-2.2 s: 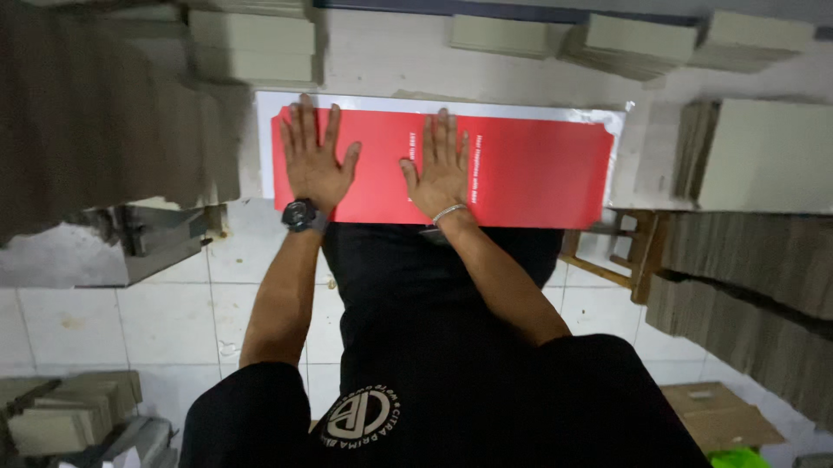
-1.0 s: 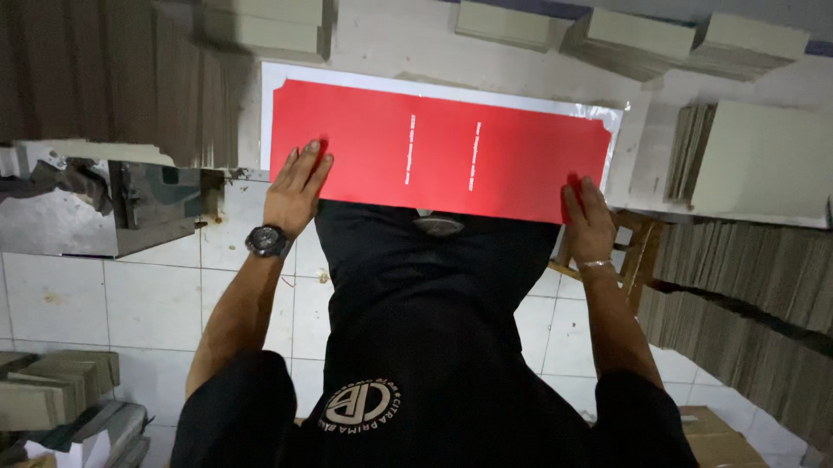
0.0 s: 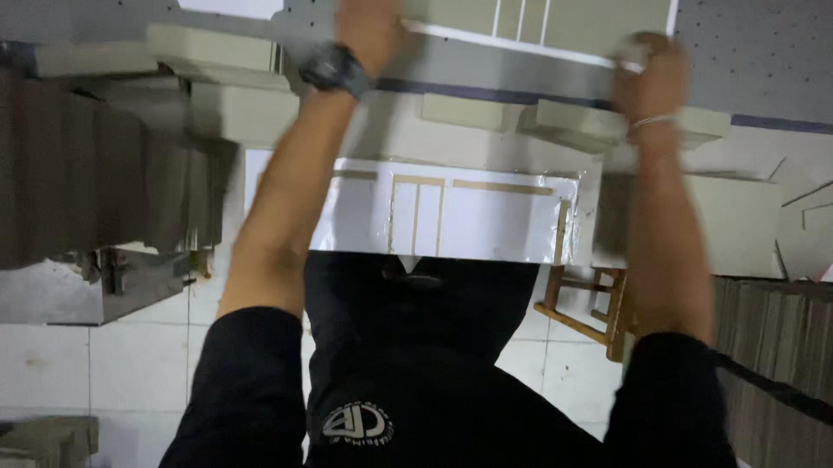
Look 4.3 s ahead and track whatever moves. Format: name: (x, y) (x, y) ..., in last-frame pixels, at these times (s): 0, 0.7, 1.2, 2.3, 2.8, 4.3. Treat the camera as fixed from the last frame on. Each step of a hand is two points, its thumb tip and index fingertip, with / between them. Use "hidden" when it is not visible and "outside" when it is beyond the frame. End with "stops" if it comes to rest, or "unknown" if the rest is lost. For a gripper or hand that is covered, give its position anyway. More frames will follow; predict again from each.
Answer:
red printed cover sheet with board backing: (523, 18) (564, 29) (564, 29) hidden hidden hidden
narrow grey cardboard spine strips: (466, 110) (464, 109) (413, 237) (412, 230) (413, 238) (415, 228)
right hand: (624, 54)/(628, 65) (481, 132)/(488, 101) (425, 250)/(429, 250) (418, 243)/(427, 214) (491, 251)/(516, 227) (753, 284)/(768, 256)

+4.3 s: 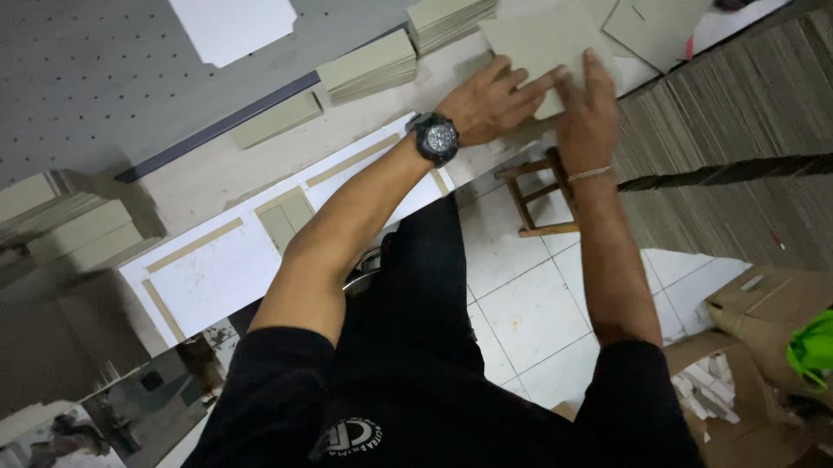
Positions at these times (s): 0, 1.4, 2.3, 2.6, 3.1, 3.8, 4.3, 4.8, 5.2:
grey cardboard panel: (547, 55) (184, 274) (230, 279) (233, 278) (233, 276) (232, 276) (209, 283) (217, 278) (217, 278)
grey cardboard panel: (554, 62) (393, 193) (382, 193) (379, 195) (363, 204) (363, 204) (363, 204) (361, 197) (359, 198)
left hand: (519, 99)/(537, 93) (159, 316)/(169, 310) (233, 315)/(242, 324) (232, 312)/(242, 317) (234, 311)/(244, 319) (231, 311)/(242, 312) (212, 317)/(197, 323) (255, 243)/(241, 229) (240, 240)/(232, 226)
right hand: (579, 97)/(562, 66) (417, 212)/(419, 206) (399, 210)/(411, 210) (411, 212)/(414, 232) (320, 251)/(330, 232) (261, 272)/(250, 236) (273, 253)/(256, 217) (328, 225)/(326, 193) (329, 220)/(327, 193)

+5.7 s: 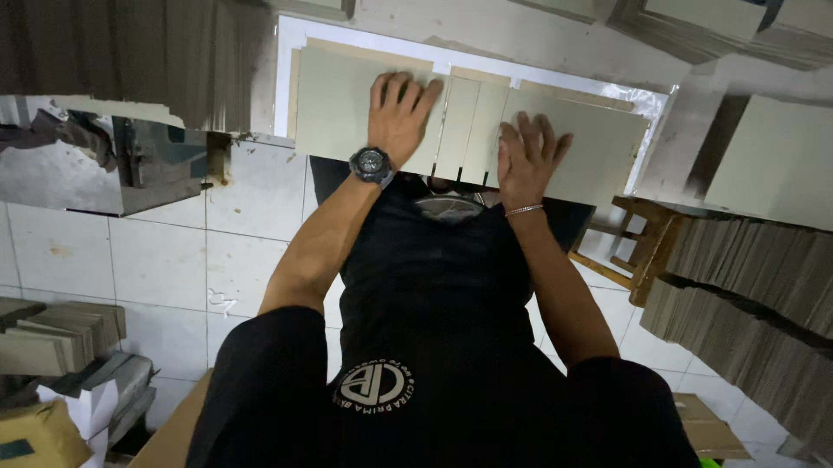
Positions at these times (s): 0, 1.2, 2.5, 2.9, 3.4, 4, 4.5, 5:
grey cardboard panel: (573, 148) (531, 155) (531, 155) (531, 155) (531, 155) (531, 155) (531, 155) hidden
red printed cover sheet with white back: hidden hidden outside outside outside outside (657, 4) (503, 139)
left hand: (413, 99)/(438, 80) (418, 74)/(407, 66) (407, 78)/(397, 71) (405, 79)/(396, 70) (409, 85)/(401, 74) outside outside (306, 68)/(287, 62)
right hand: (504, 137)/(505, 125) (459, 90)/(467, 64) outside outside outside outside unknown

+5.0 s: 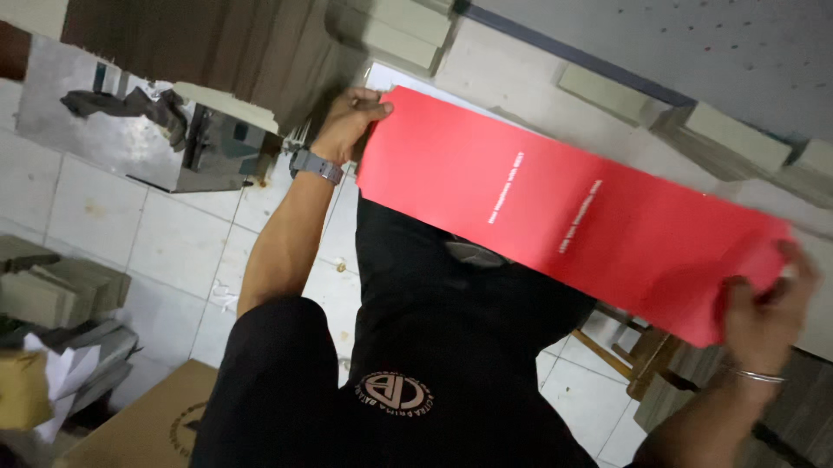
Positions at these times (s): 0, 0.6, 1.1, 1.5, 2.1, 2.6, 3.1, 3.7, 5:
red printed cover sheet with white back: (549, 205) (515, 200) (515, 196) (509, 195) (513, 194) (511, 194) (518, 188) stops
left hand: (391, 105)/(376, 97) (382, 101)/(368, 94) (381, 101)/(371, 99) (369, 101)/(364, 93) (375, 102)/(363, 93) (376, 100)/(365, 96) (441, 123)/(434, 86) (449, 134)/(440, 90) (451, 132)/(441, 89)
right hand: (749, 284)/(769, 257) (669, 274)/(684, 238) (668, 268)/(680, 235) (657, 261)/(673, 228) (653, 253)/(674, 222) (652, 245)/(671, 220) (561, 187)/(605, 173) (543, 186)/(585, 165) (488, 163)/(530, 138)

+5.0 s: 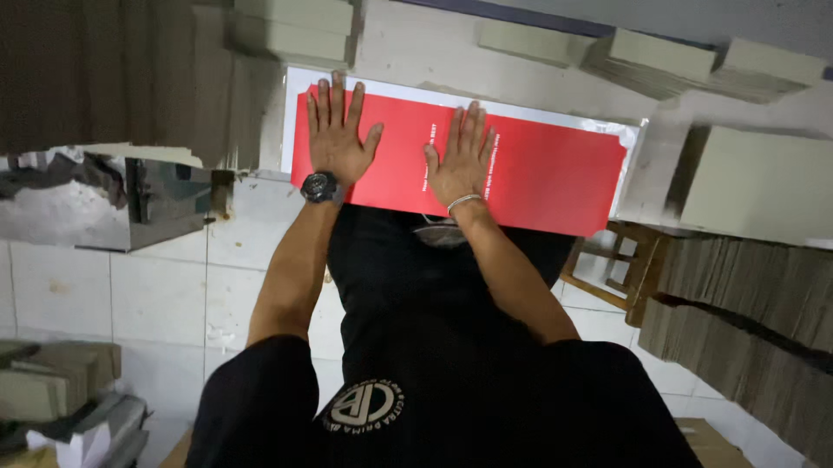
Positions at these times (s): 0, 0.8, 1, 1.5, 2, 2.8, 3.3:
red printed cover sheet with white back: (459, 159) (466, 168) (465, 168) (495, 125) outside stops
left hand: (382, 128)/(359, 87) (372, 205)/(371, 165) (349, 189)/(364, 163) (312, 104)/(307, 96) outside (429, 84)/(437, 67) (437, 109)/(441, 96)
right hand: (427, 149)/(460, 114) (544, 237)/(563, 198) (572, 224)/(568, 200) (657, 172)/(665, 164) outside (528, 71)/(544, 38) (530, 64)/(539, 36)

